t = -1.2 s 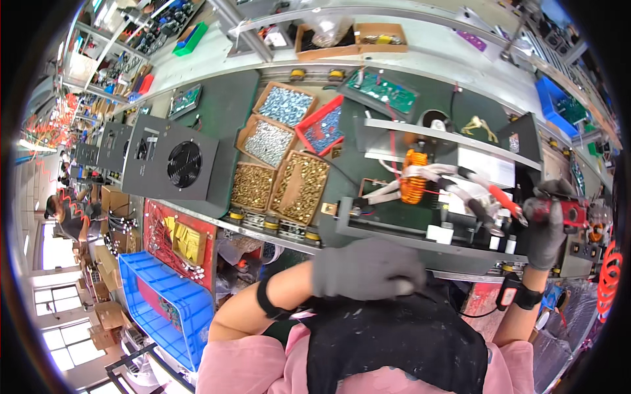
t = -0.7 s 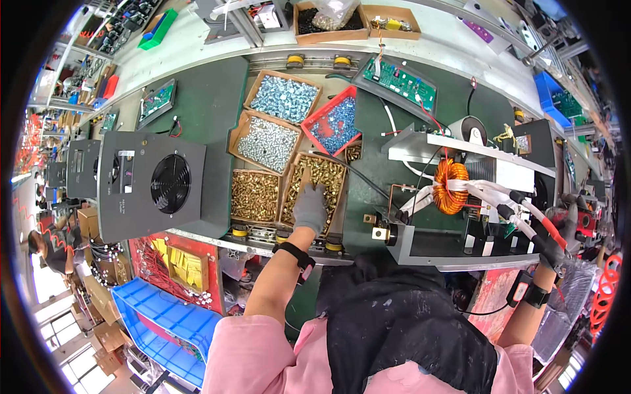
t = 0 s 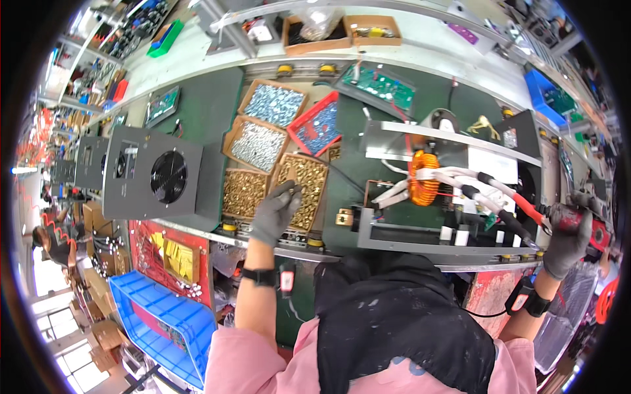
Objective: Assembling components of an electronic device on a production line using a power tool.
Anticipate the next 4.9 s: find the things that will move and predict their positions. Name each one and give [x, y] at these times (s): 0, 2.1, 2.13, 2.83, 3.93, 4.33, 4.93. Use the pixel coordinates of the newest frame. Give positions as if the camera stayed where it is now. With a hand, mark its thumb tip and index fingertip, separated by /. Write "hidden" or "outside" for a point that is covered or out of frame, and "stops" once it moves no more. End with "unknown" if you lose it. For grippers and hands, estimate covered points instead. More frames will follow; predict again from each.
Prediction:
red pneumatic screwdriver: [586, 229] [587, 269] [588, 268] [569, 220] [556, 226] [562, 216] [563, 208]
white cable with red sleeve: [527, 209] [527, 209] [527, 209] [527, 209] [507, 247] [502, 247] [505, 175]
white cable with black sleeve: [514, 225] [514, 225] [514, 225] [514, 225] [511, 231] [506, 209] [506, 209]
left hand: [285, 193]/[293, 182] [474, 225]/[457, 226] [474, 224]/[457, 225] [483, 183]/[472, 183] [491, 236]/[481, 231] [483, 243]/[475, 233] [478, 185]/[478, 173]
right hand: [588, 221]/[586, 201] [592, 288]/[601, 258] [592, 287]/[601, 258] [567, 221]/[574, 201] [546, 216]/[558, 201] [555, 214]/[560, 199] [568, 214]/[567, 193]

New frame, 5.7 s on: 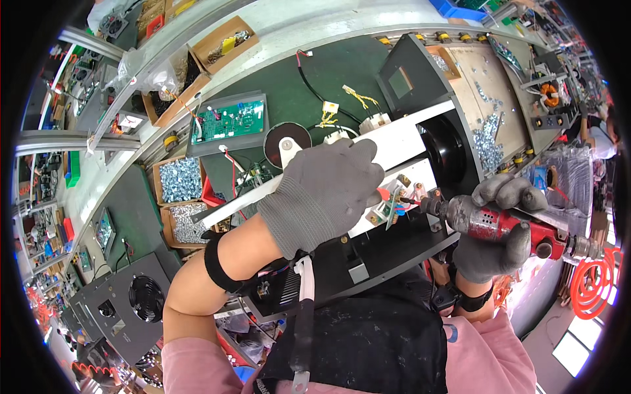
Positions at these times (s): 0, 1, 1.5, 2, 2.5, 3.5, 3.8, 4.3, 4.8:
red pneumatic screwdriver: [503, 227] [474, 212] [479, 260] outside outside [576, 263] [581, 231] [575, 185] [563, 182]
white cable with red sleeve: [383, 194] [366, 193] [358, 193] stops
brass screw: hidden hidden hidden hidden hidden [483, 242] [498, 223] [493, 180] [472, 170]
left hand: [372, 195]/[361, 184] [366, 177]/[362, 178] [343, 161]/[351, 148] [310, 165]/[327, 159] [300, 170]/[328, 190] [363, 220]/[338, 216] [360, 222]/[340, 218] [361, 225]/[333, 226] [334, 323]/[326, 307]
right hand: [525, 239]/[531, 191] [430, 202]/[450, 167] [458, 257]/[488, 202] unknown

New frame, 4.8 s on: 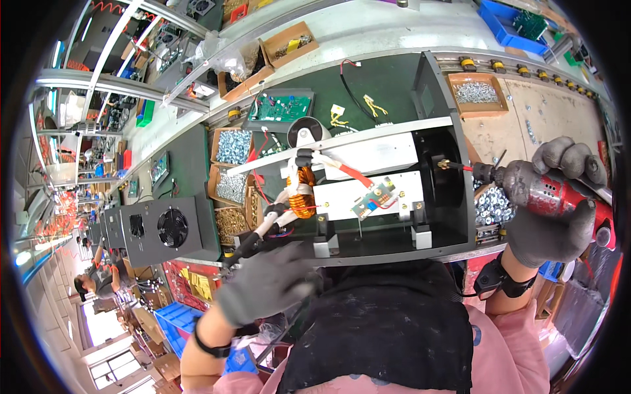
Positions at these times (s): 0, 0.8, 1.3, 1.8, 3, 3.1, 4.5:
red pneumatic screwdriver: [554, 196] [533, 261] [525, 302] [505, 331] [437, 224] [431, 222] [407, 233]
white cable with black sleeve: [244, 248] [256, 271] [260, 243] hidden [337, 186] [337, 186] hidden
brass screw: [444, 164] [414, 190] [426, 218] [410, 238] [346, 192] [343, 192] hidden
left hand: [308, 288]/[308, 272] [367, 172]/[366, 120] [344, 158]/[333, 136] [267, 199]/[287, 168] [333, 180]/[338, 174] [334, 179]/[339, 174] [346, 213]/[354, 132]
right hand: [590, 223]/[587, 164] [562, 299]/[580, 232] [540, 347]/[578, 288] [517, 377]/[560, 326] [475, 235]/[482, 174] [462, 238]/[471, 178] [354, 210]/[375, 180]

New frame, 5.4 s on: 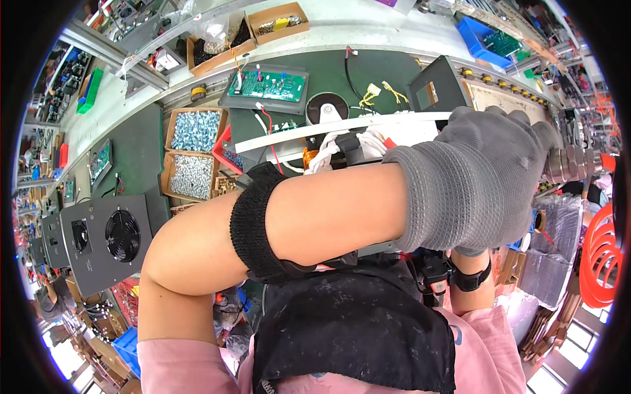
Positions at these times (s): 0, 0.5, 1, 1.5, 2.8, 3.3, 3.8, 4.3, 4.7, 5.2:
red pneumatic screwdriver: [544, 167] [504, 184] [503, 183] [496, 185] [488, 189] [505, 183] [489, 185] [471, 192] [479, 190] [482, 192]
left hand: [511, 198]/[534, 146] [397, 152]/[403, 143] [376, 158]/[382, 162] [379, 156]/[386, 157] [377, 157]/[383, 160] [499, 219]/[534, 161] [411, 160]/[414, 153] [387, 172]/[384, 172] [399, 147]/[404, 127] [398, 160]/[399, 136]
right hand: [470, 177]/[493, 142] [494, 172]/[506, 136] [500, 176]/[512, 140] [483, 183]/[499, 147] [463, 167]/[486, 141] [462, 175]/[480, 154] [470, 164]/[496, 138] [436, 171]/[460, 154] [462, 181]/[482, 158] [462, 183]/[482, 160]

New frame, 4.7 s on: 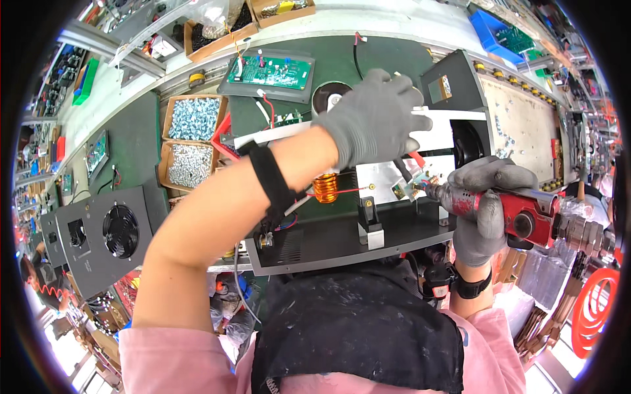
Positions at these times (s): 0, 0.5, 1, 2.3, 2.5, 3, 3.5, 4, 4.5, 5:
red pneumatic screwdriver: [498, 209] [501, 211] [497, 214] [495, 207] [519, 200] [511, 193] [504, 178] [513, 178] [511, 182] [536, 208]
left hand: [411, 146]/[417, 124] [408, 159]/[410, 132] [410, 159]/[405, 133] [393, 166]/[411, 142] [392, 164]/[407, 142] [392, 164]/[403, 142] [393, 164]/[404, 142] [390, 166]/[406, 143] [388, 167]/[408, 143] [423, 165]/[432, 142]
right hand: [482, 199]/[504, 173] [482, 200]/[504, 176] [487, 211]/[504, 184] [487, 216]/[510, 175] [533, 217]/[540, 167] [512, 190]/[532, 158] [501, 174]/[510, 153] [487, 173]/[504, 151] [503, 180]/[511, 152] [539, 223]/[553, 181]

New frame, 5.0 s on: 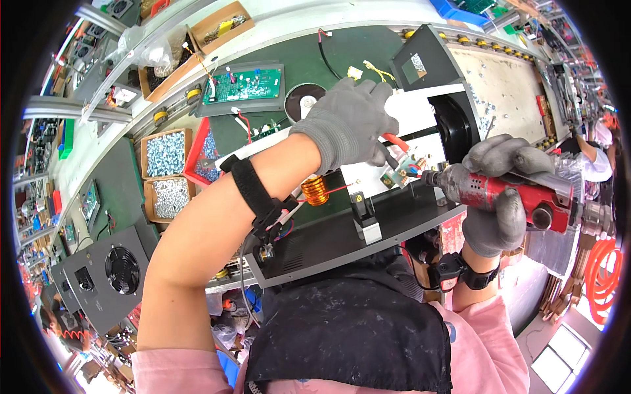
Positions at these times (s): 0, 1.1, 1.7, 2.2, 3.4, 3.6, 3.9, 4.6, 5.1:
red pneumatic screwdriver: [503, 195] [502, 169] [525, 233] outside [197, 376] [172, 329] [163, 349] [577, 279] [583, 169]
yellow insulating sheet: hidden hidden hidden hidden hidden hidden hidden [229, 222] [443, 134]
small blue screw: hidden hidden [185, 170] hidden hidden hidden hidden [493, 221] [541, 139]
left hand: [378, 159]/[386, 131] [228, 142]/[212, 133] [174, 170]/[180, 161] [173, 176]/[182, 163] [182, 305]/[200, 295] [173, 320]/[172, 317] [176, 322]/[176, 320] [203, 247]/[206, 234] [434, 125]/[416, 126]
right hand: [510, 213]/[523, 155] [503, 168]/[520, 146] [539, 247]/[548, 187] outside outside/[177, 380] outside/[112, 325] outside/[103, 355] unknown

